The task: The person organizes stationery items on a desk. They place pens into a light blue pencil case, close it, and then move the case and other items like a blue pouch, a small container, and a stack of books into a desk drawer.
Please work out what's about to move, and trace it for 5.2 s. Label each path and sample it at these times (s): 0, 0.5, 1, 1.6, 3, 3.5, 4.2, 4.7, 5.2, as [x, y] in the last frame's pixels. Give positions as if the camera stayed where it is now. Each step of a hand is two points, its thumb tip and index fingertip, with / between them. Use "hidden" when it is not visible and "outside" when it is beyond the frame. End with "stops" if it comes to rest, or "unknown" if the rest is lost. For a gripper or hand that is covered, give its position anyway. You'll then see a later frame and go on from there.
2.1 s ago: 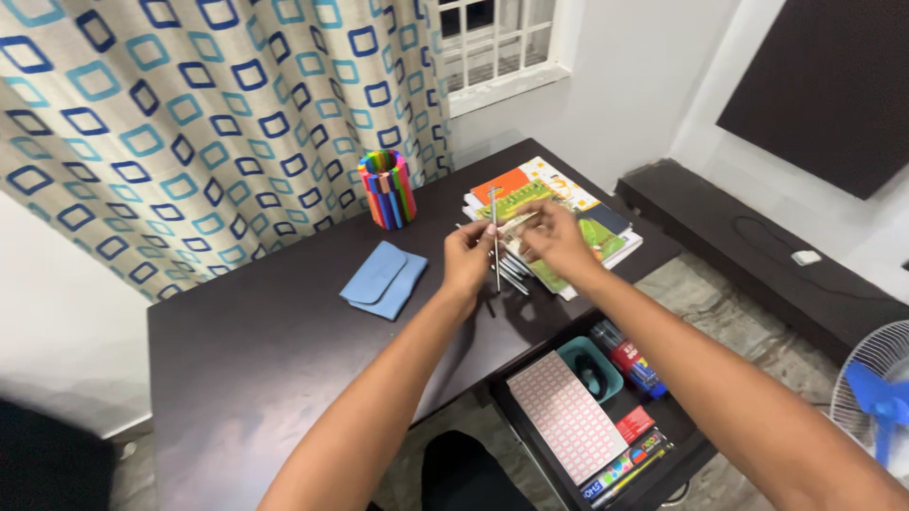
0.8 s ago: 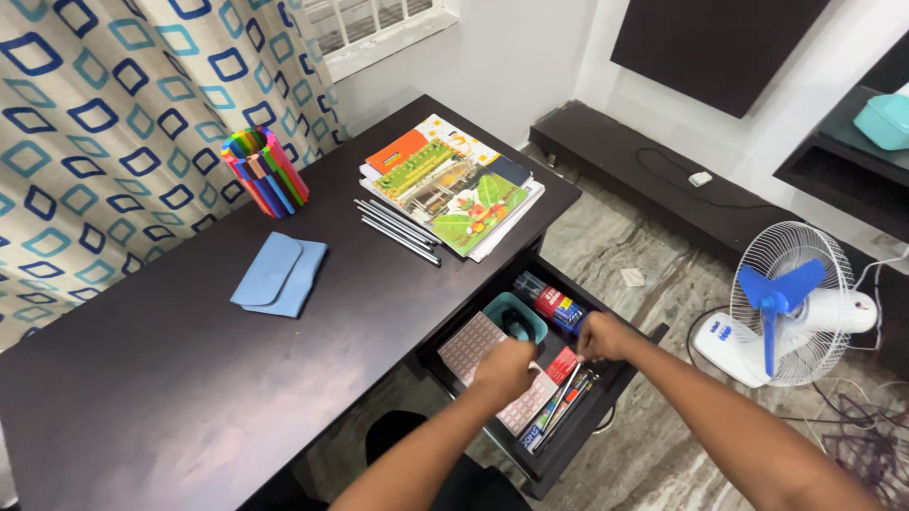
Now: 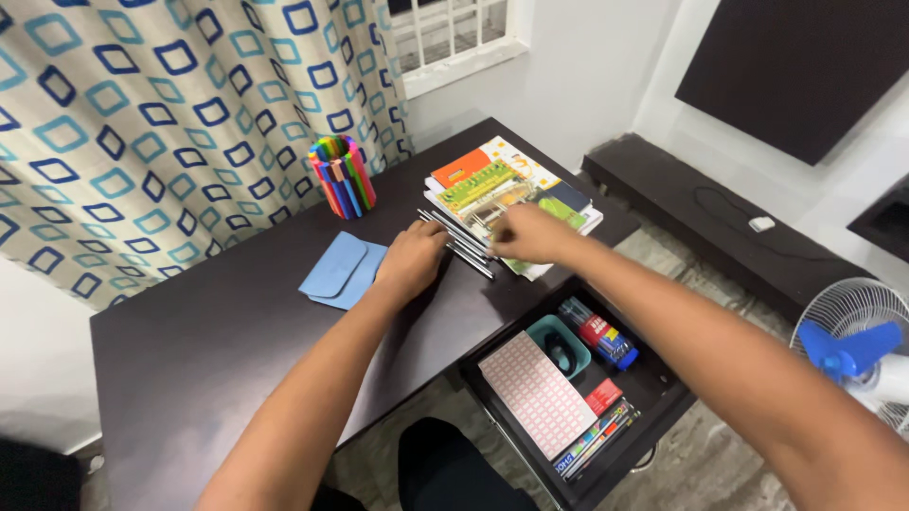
striped pencil: hidden hidden [478, 278] [638, 346] [585, 433] hidden hidden hidden hidden
striped pencil: hidden hidden hidden [444, 254] [452, 252] [541, 248] [639, 333] [622, 383] [577, 441]
left hand: [436, 252]/[453, 240] [426, 256]/[439, 248] [444, 249]/[442, 231] [483, 278]/[481, 265] [480, 278]/[481, 268] [521, 265]/[540, 241] [624, 384]/[659, 363] [561, 380]/[568, 374] [517, 306]/[530, 290]
right hand: [492, 255]/[502, 245] [458, 262]/[460, 256] [469, 266]/[469, 265] [639, 343]/[654, 304] [605, 422]/[613, 409] [563, 233]/[564, 254] [655, 298]/[657, 281] [626, 362]/[642, 343] [600, 408]/[609, 401]

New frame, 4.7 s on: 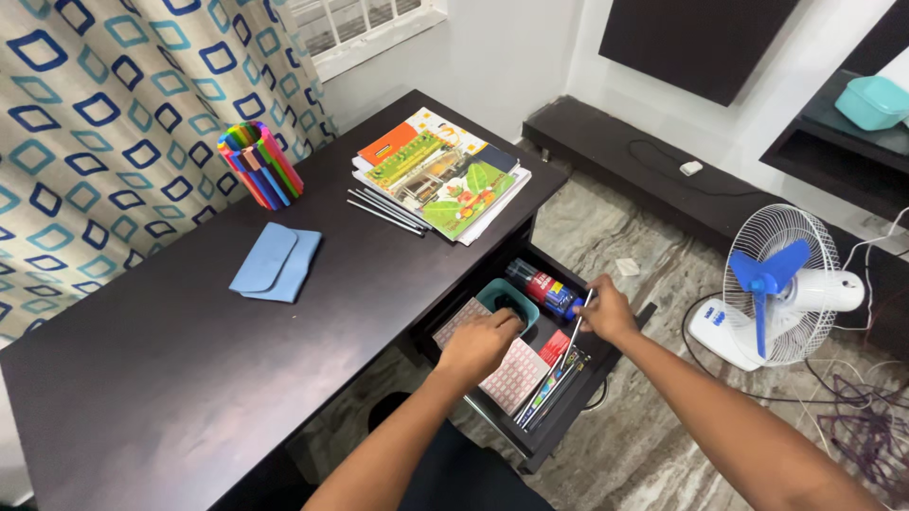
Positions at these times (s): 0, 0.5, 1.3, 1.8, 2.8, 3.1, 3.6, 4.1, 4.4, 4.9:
striped pencil: [575, 331] [541, 392] hidden hidden hidden hidden hidden hidden hidden hidden
striped pencil: hidden hidden hidden [369, 227] [483, 213] [554, 250] [581, 325] [552, 372] [542, 391] hidden
left hand: [509, 336]/[515, 329] [452, 271]/[462, 252] [391, 248]/[399, 238] [387, 245]/[395, 238] [471, 221]/[473, 208] [541, 270]/[549, 252] [533, 368]/[530, 351] [504, 354]/[506, 335] [467, 292]/[469, 277] [359, 250]/[371, 230]
right hand: [576, 310]/[589, 290] [558, 358]/[566, 350] [531, 324]/[542, 310] [489, 254]/[504, 246] [502, 202]/[496, 220] [555, 242]/[544, 241] [594, 291]/[598, 283] [563, 331]/[568, 327] [559, 364]/[568, 358] [557, 370]/[560, 348]

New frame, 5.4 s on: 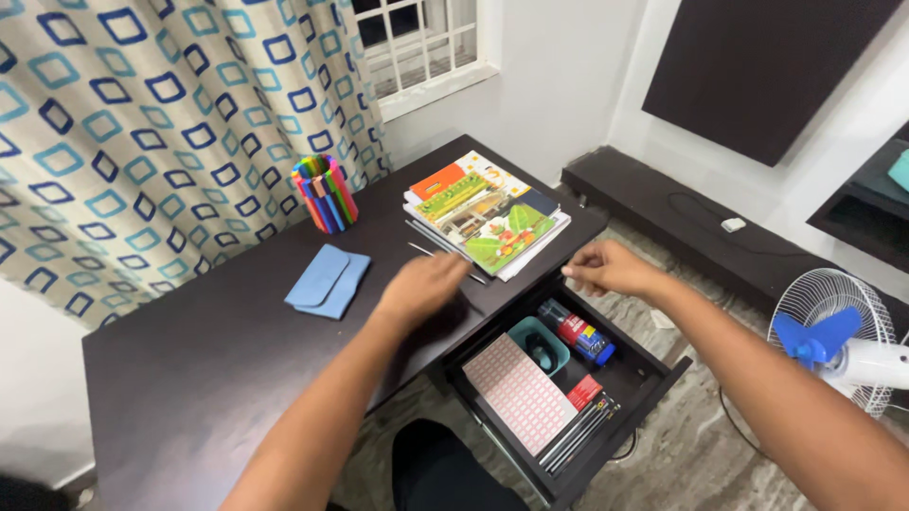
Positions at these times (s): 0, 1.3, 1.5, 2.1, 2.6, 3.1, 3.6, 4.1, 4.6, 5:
striped pencil: [447, 263] [607, 378] [600, 387] [578, 436] [573, 432] hidden hidden hidden hidden hidden
left hand: [453, 283]/[465, 266] [491, 289]/[485, 267] [492, 290]/[486, 268] [491, 291]/[485, 269] [487, 290]/[483, 268] [457, 275]/[456, 252] [449, 272]/[449, 265] [387, 248]/[375, 238] [386, 250]/[371, 236] [425, 259]/[416, 235]
right hand: [567, 276]/[573, 282] [611, 351]/[622, 337] [604, 363]/[616, 349] [593, 415]/[601, 404] [587, 400]/[589, 394] [509, 267]/[514, 264] [457, 274]/[463, 272] [464, 263]/[465, 258] [446, 285]/[444, 273] [432, 281]/[438, 276]

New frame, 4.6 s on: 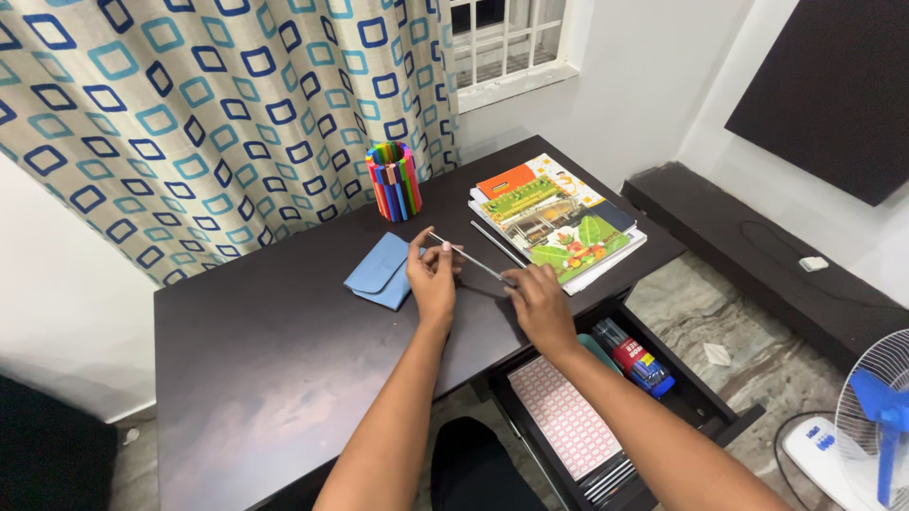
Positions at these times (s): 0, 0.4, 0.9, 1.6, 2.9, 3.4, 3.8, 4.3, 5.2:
striped pencil: [470, 260] [487, 263] [653, 321] [644, 422] hidden hidden hidden hidden hidden
striped pencil: [498, 244] [498, 244] [498, 244] [498, 244] [487, 265] [646, 352] [678, 415] [634, 451] hidden
left hand: [447, 245]/[433, 229] [488, 260]/[480, 235] [489, 262]/[484, 247] [492, 263]/[487, 247] [510, 283]/[519, 274] [641, 368]/[659, 351] [619, 466]/[628, 434] [587, 471]/[597, 426] [559, 354]/[574, 311]
right hand: [507, 291]/[507, 278] [490, 284]/[496, 280] [649, 321]/[680, 279] [647, 413]/[665, 384] [651, 421]/[654, 409] [653, 345]/[636, 345] [692, 384]/[707, 377] [651, 420]/[670, 415] [626, 335]/[628, 328]

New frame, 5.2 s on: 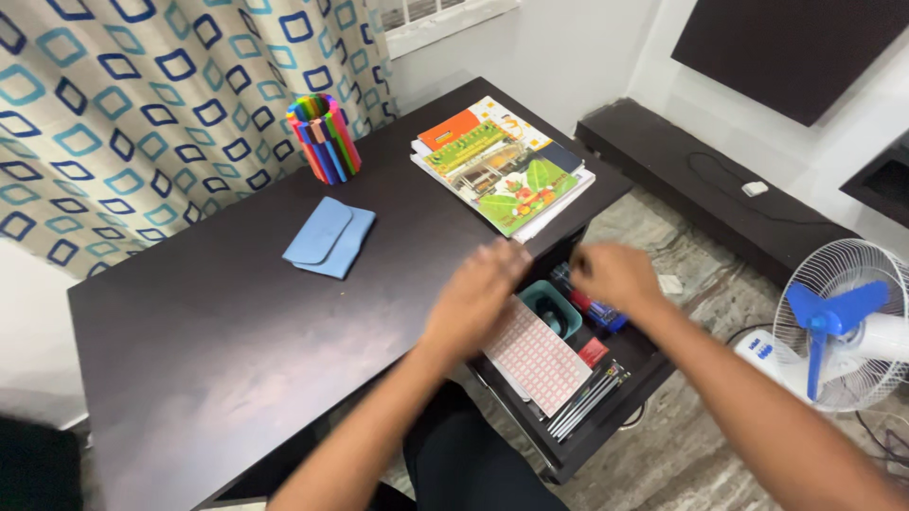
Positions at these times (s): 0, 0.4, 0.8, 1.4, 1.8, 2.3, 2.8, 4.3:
light blue pouch: [330, 237] [338, 234] [377, 245] [620, 290] [577, 308] [546, 301] [561, 302] [561, 302]
pink patterned notebook: [534, 356] [534, 356] [534, 356] [534, 356] [534, 356] [538, 357] [537, 356] [516, 355]
left hand: [510, 301]/[521, 256] [334, 220]/[307, 199] [375, 238]/[364, 231] [566, 353]/[558, 321] [557, 398]/[554, 375] [527, 402]/[523, 379] [526, 403]/[514, 369] [345, 138]/[317, 103]
right hand: [578, 276]/[579, 268] [468, 229]/[472, 220] [397, 252]/[415, 240] [636, 283]/[626, 279] [591, 299]/[592, 283] [542, 315]/[559, 292] [542, 336]/[560, 337] [384, 237]/[402, 227]

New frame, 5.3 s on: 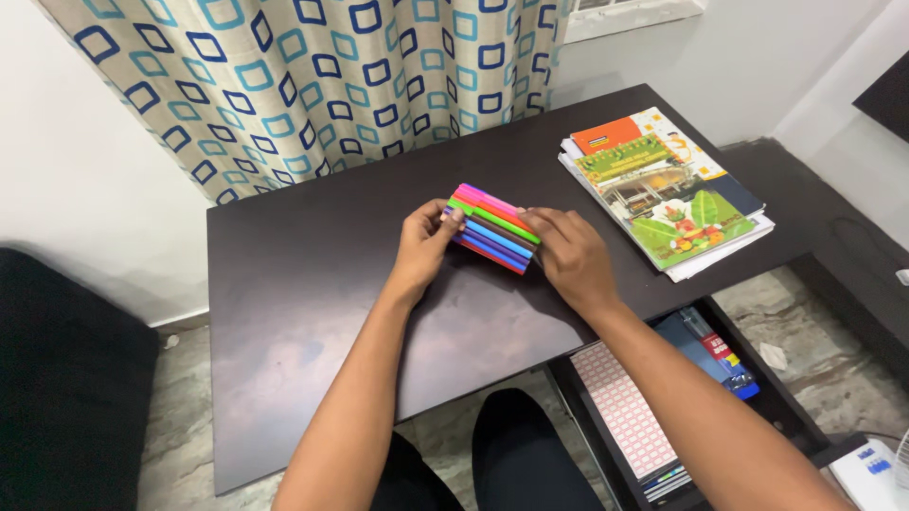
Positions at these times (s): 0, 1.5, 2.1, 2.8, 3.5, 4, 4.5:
set of linked colorful markers: [493, 229] [528, 248] [610, 267] [708, 433] [718, 449] [706, 444] [702, 445]
left hand: [460, 211]/[467, 217] [496, 269]/[470, 230] [572, 287]/[551, 250] [678, 438]/[669, 409] [707, 485]/[711, 406] [701, 508]/[696, 411] [700, 510]/[699, 413]
right hand: [544, 243]/[523, 214] [568, 231]/[565, 216] [659, 272]/[655, 226] [742, 429]/[734, 412] [727, 408]/[757, 365] [687, 439]/[721, 374] [700, 473]/[719, 376]

